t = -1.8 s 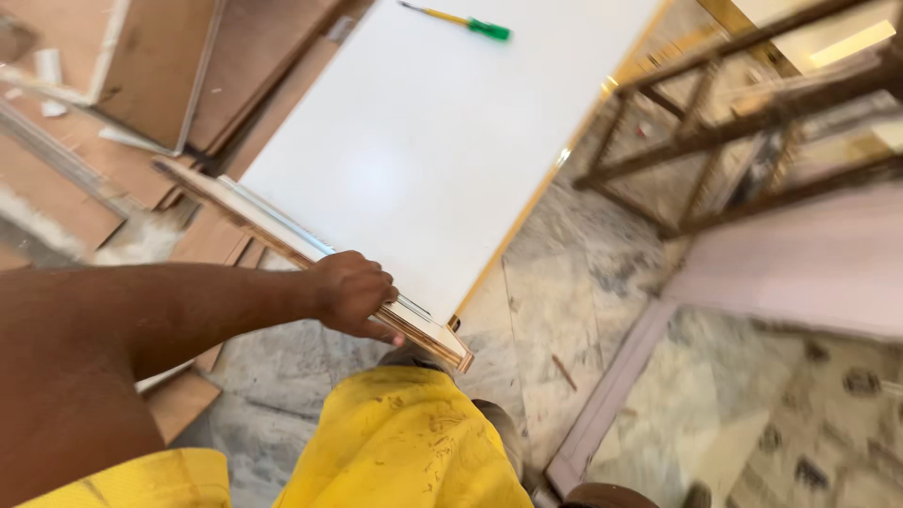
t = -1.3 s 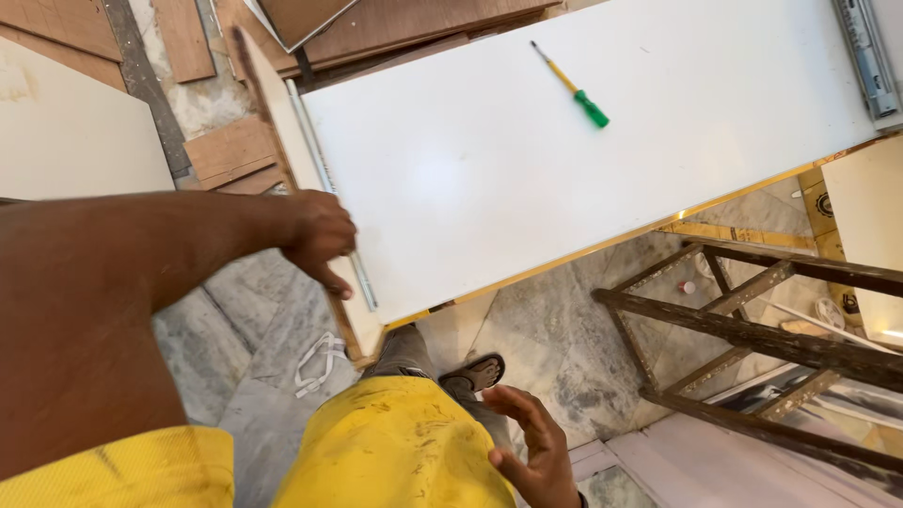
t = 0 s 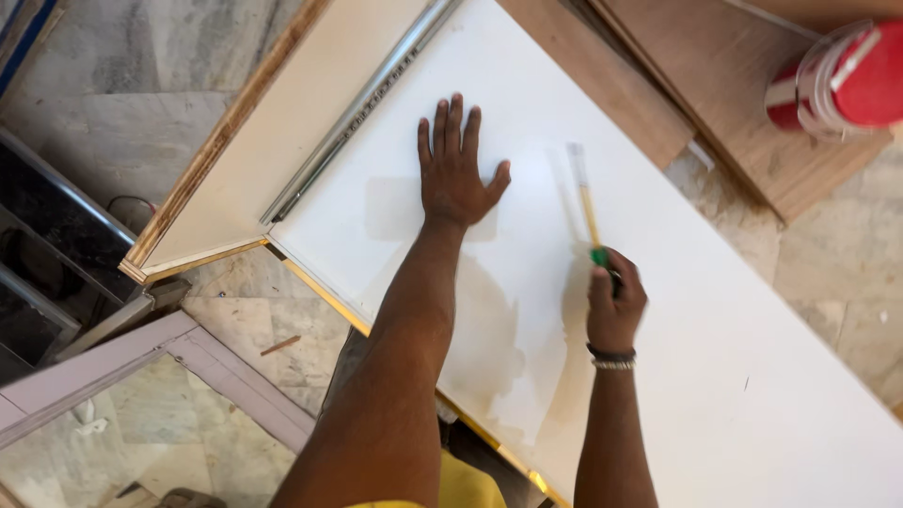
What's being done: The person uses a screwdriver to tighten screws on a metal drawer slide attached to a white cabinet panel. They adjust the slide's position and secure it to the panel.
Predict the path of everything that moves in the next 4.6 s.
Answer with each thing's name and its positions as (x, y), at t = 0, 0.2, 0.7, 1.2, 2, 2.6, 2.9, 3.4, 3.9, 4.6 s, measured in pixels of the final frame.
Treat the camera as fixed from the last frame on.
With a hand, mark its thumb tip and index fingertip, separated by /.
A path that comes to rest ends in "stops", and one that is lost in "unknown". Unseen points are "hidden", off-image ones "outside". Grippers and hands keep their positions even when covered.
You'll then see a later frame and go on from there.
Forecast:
green-handled screwdriver with yellow shaft: (594, 237) (553, 133) (518, 55) (516, 105) (492, 108) (488, 107) (491, 106) (495, 101) (495, 96) (495, 67)
right hand: (601, 269)/(603, 255) (579, 180)/(576, 166) (567, 105)/(563, 91) (564, 95)/(561, 72) (537, 101)/(533, 75) stops

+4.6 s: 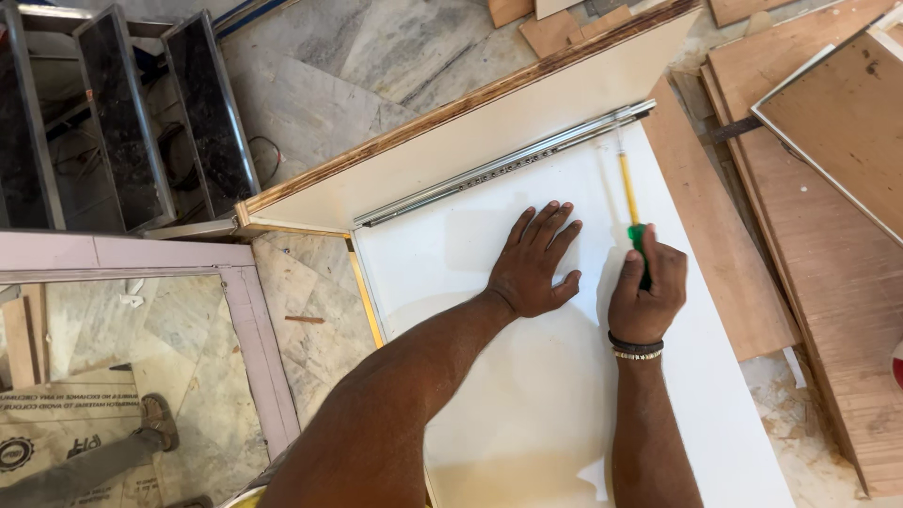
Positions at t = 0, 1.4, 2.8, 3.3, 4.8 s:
green-handled screwdriver with yellow shaft: (632, 207) (620, 207) (638, 203) (607, 203) (621, 203)
left hand: (574, 273)/(576, 220) (576, 271)/(576, 216) (570, 270)/(576, 216) (571, 266)/(570, 212) (561, 271)/(557, 225)

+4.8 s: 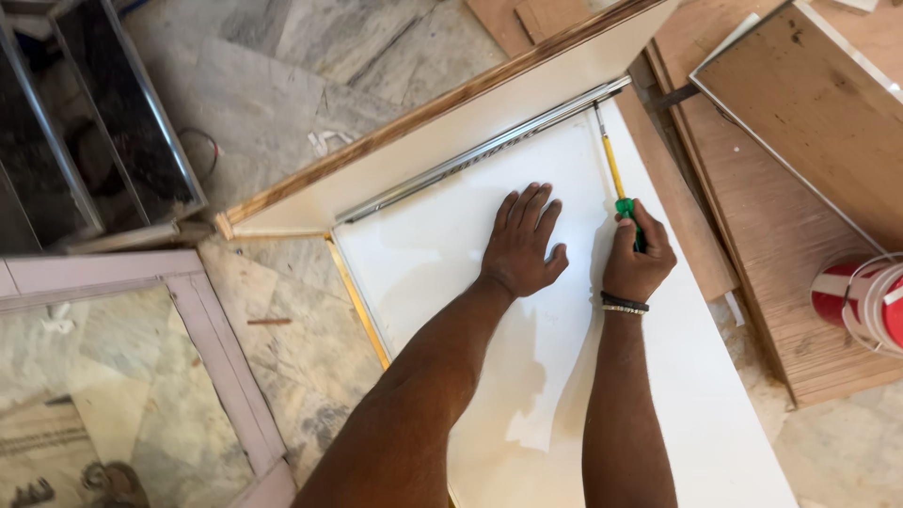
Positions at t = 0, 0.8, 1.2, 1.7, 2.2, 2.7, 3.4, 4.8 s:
green-handled screwdriver with yellow shaft: (617, 181) (619, 180) (618, 176) (624, 165) (627, 185) (623, 180) (620, 177) (618, 156)
left hand: (560, 248)/(555, 202) (560, 244)/(558, 202) (563, 241)/(558, 200) (563, 236)/(559, 194) (563, 248)/(565, 206) (560, 244)/(561, 202) (560, 244)/(560, 203) (561, 229)/(556, 188)
right hand: (629, 220)/(636, 201) (620, 214)/(633, 191) (630, 200)/(628, 174) (637, 196)/(643, 185) (639, 208)/(628, 199) (635, 201)/(624, 203) (618, 199)/(633, 201) (629, 181)/(639, 163)

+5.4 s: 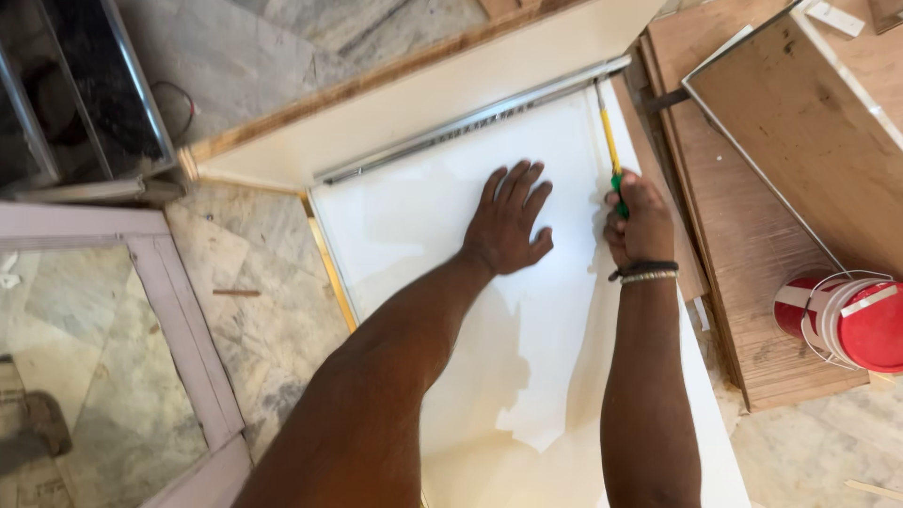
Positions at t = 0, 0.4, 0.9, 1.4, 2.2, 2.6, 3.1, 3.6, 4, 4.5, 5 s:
green-handled screwdriver with yellow shaft: (614, 158) (622, 163) (614, 223) (571, 344) stops
metal drawer slide: (473, 121) (473, 121) (473, 121) (473, 121) (478, 108) (477, 112) (528, 201) stops
left hand: (548, 233)/(546, 185) (547, 236)/(545, 187) (547, 236)/(545, 189) (553, 234)/(552, 185) (554, 232)/(553, 184) (550, 233)/(549, 186) (551, 243)/(549, 197) (557, 259)/(564, 219) (544, 265)/(548, 227) (543, 272)/(543, 230) (549, 277)/(550, 236)
right hand: (628, 178)/(621, 172) (626, 178)/(626, 168) (622, 251)/(625, 239) (585, 215)/(676, 182) (558, 101)/(631, 61) (598, 91)/(624, 73) (656, 241)/(689, 230) outside outside outside outside

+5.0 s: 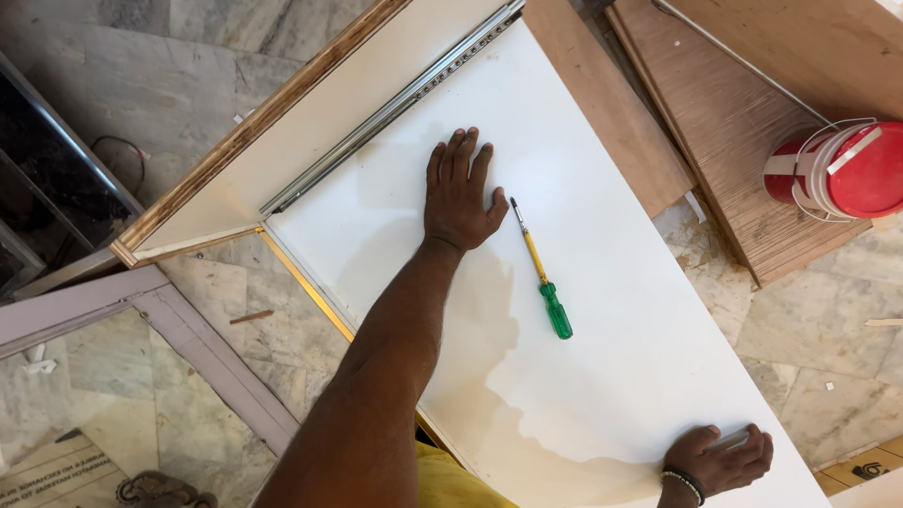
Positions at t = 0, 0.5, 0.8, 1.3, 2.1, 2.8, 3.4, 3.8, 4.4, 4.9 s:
green-handled screwdriver with yellow shaft: (540, 271) (540, 271) (540, 271) (557, 279) (582, 270) (502, 262) (317, 215) (395, 209) (396, 198) (389, 206)
left hand: (497, 190)/(485, 146) (510, 193)/(502, 148) (516, 194)/(506, 149) (513, 200)/(502, 155) (516, 197)/(507, 151) (449, 161)/(434, 120) (351, 98)/(367, 135) (355, 195)/(366, 195) (371, 197)/(376, 193) (375, 198)/(389, 202)
right hand: (713, 432)/(747, 432) (710, 441)/(746, 446) (732, 437)/(765, 442) (559, 313)/(579, 299) (579, 303)/(590, 297) (491, 296)/(489, 290) (316, 289)/(308, 294) (427, 249)/(436, 225) (424, 227)/(425, 199) (416, 232)/(415, 222)

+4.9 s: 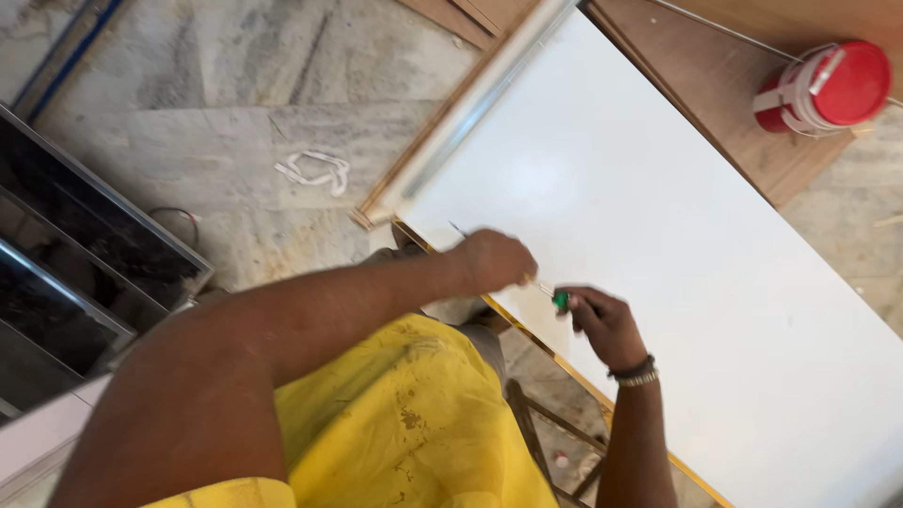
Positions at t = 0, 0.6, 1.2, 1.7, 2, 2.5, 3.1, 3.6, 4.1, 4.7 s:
green-handled screwdriver with yellow shaft: (536, 284) (521, 283) (529, 284) (523, 208) (516, 190) (503, 197) (491, 212) (488, 218) (498, 182) (481, 182)
left hand: (518, 281)/(528, 278) (517, 299)/(509, 293) (529, 296)/(519, 291) (495, 59)/outside (497, 90)/(475, 69) (499, 97)/(477, 86) (490, 89)/(464, 83) stops
right hand: (568, 297)/(556, 287) (543, 299)/(517, 302) (555, 297)/(530, 299) (538, 236)/(531, 216) (525, 215)/(521, 191) (515, 221)/(507, 200) (509, 227)/(498, 210) (505, 235)/(494, 218) (510, 209)/(504, 183) (486, 205)/(488, 183)

